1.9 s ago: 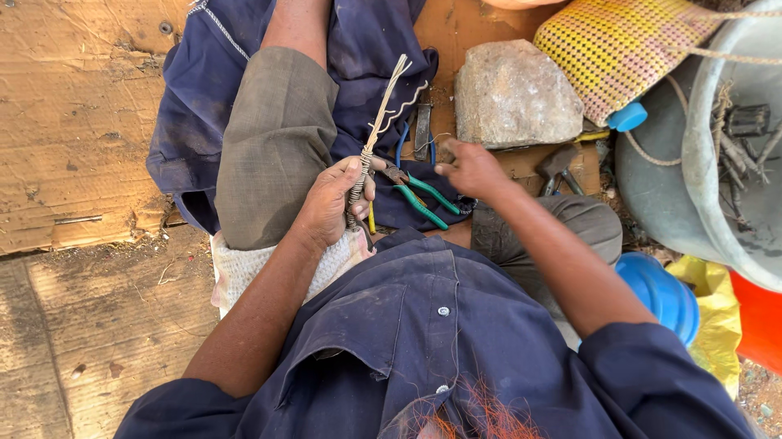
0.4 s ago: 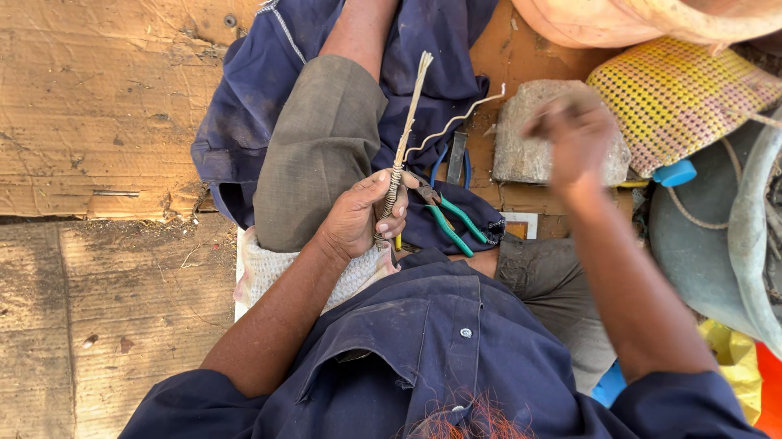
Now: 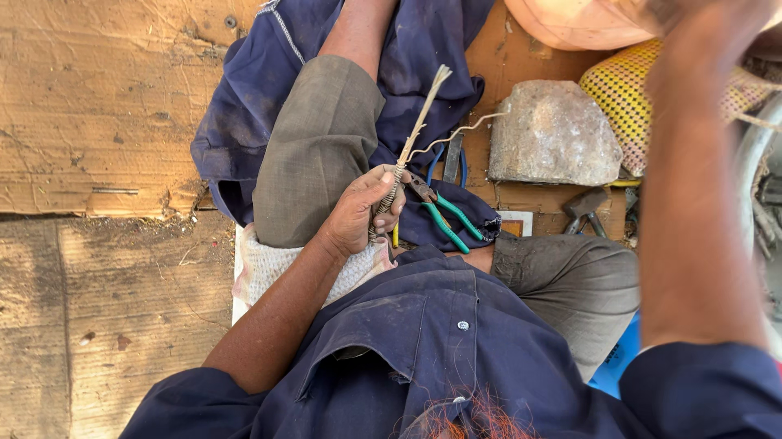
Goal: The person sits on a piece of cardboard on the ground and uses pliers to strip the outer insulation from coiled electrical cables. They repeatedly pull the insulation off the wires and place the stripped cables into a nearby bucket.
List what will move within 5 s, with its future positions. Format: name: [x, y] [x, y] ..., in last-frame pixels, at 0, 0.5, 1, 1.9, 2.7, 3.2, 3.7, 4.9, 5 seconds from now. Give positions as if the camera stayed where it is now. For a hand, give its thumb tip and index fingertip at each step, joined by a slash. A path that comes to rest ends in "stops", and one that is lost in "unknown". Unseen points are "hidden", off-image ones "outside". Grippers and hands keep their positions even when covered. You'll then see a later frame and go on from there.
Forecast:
wire-wrapped cable bundle: [402, 161] [409, 167] [414, 178] [444, 202] [430, 197] [429, 207] [457, 199] hidden hidden
green-handled pliers: [440, 209] [435, 206] [484, 215] [482, 258] [474, 255] [483, 257] [480, 255] [686, 14] outside
left hand: [391, 172]/[408, 181] [398, 181]/[414, 189] [397, 201]/[423, 207] [423, 233]/[422, 212] [413, 221]/[429, 234] [409, 227]/[427, 253] [440, 218]/[446, 230] outside outside
right hand: outside/[671, 26] [442, 242]/[451, 219] [473, 248]/[479, 238] [466, 281]/[468, 264] [458, 274]/[460, 270] [477, 285]/[464, 278] [477, 277]/[455, 262] [610, 55]/[603, 66] [636, 17]/[614, 32]

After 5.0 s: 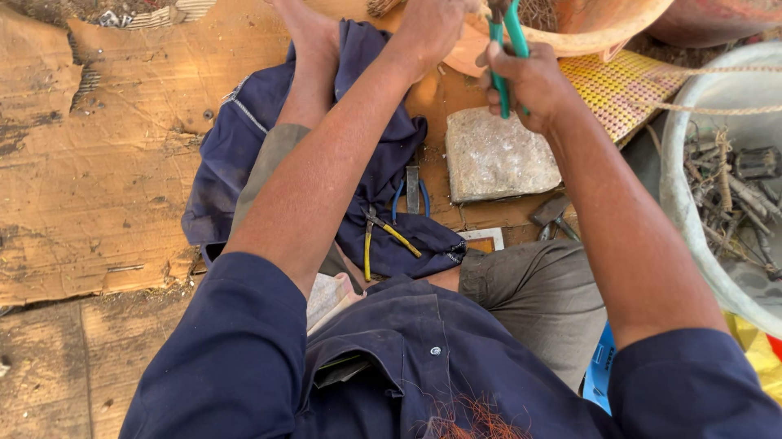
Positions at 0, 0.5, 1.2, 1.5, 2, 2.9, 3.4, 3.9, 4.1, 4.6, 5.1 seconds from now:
wire-wrapped cable bundle: hidden [444, 76] [384, 155] [375, 178] [382, 202] [396, 227] [388, 234] [392, 231] [392, 230] [396, 221] [398, 250]
green-handled pliers: [503, 30] [514, 50] [490, 85] [427, 226] [427, 254] [427, 267] [427, 278] [426, 273] [426, 276] [436, 267] [441, 278]
left hand: outside/[473, 9] [442, 88]/[450, 95] [372, 180]/[396, 181] [364, 214]/[382, 209] [371, 238]/[371, 224] [375, 257]/[371, 235] [370, 256]/[383, 267] [378, 254]/[365, 244] [378, 255]/[370, 248] [375, 243]/[387, 257] [371, 254]/[370, 290]
right hand: [488, 52]/[483, 65] [517, 47]/[497, 58] [489, 115]/[476, 94] [427, 248]/[423, 223] [428, 298]/[425, 267] [426, 308]/[430, 298] [427, 319]/[431, 312] [425, 310]/[425, 303] [422, 313]/[425, 305] [436, 301]/[440, 293] [445, 310]/[451, 302]

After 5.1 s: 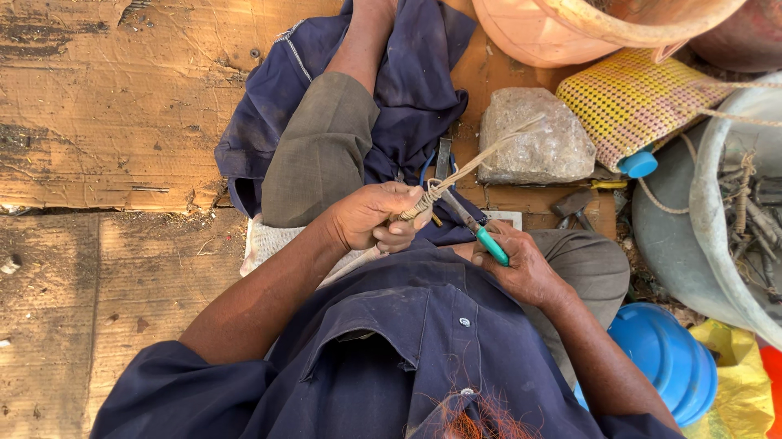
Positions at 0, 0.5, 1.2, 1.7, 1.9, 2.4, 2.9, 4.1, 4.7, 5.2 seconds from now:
wire-wrapped cable bundle: [448, 183] [449, 198] [454, 205] [450, 186] [452, 209] [454, 198] [455, 192] [415, 205] [393, 180] [383, 170]
green-handled pliers: [477, 228] [480, 232] [474, 229] [469, 218] [469, 226] [471, 216] [473, 206] [487, 174] [497, 239] [486, 231]
left hand: [421, 184]/[414, 219] [427, 194]/[420, 226] [429, 210]/[423, 235] [433, 200]/[424, 211] [430, 201]/[424, 224] [434, 206]/[429, 218] [437, 209]/[424, 200] [401, 209]/[387, 229] [371, 191]/[375, 221] [368, 187]/[380, 209]
right hand: [476, 259]/[482, 253] [476, 259]/[482, 254] [470, 259]/[475, 253] [465, 249]/[468, 245] [463, 252]/[467, 244] [462, 247]/[469, 242] [465, 240]/[472, 236] [544, 202]/[534, 189] [501, 274]/[505, 258] [484, 261]/[484, 246]

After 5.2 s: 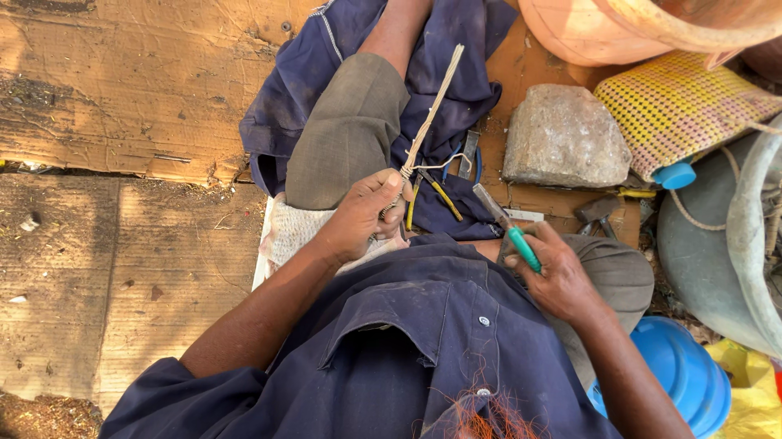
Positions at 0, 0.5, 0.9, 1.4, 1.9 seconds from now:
wire-wrapped cable bundle: [411, 159] [464, 149] [505, 107] [555, 32] outside
green-handled pliers: [510, 228] [482, 201] [519, 149] outside [642, 15]
left hand: [394, 175]/[404, 198] [451, 173]/[453, 183] [495, 121]/[486, 128] outside outside
right hand: [505, 259]/[505, 243] [486, 233]/[465, 227] [518, 179]/[502, 193] outside/[634, 34] [614, 53]/[609, 73]

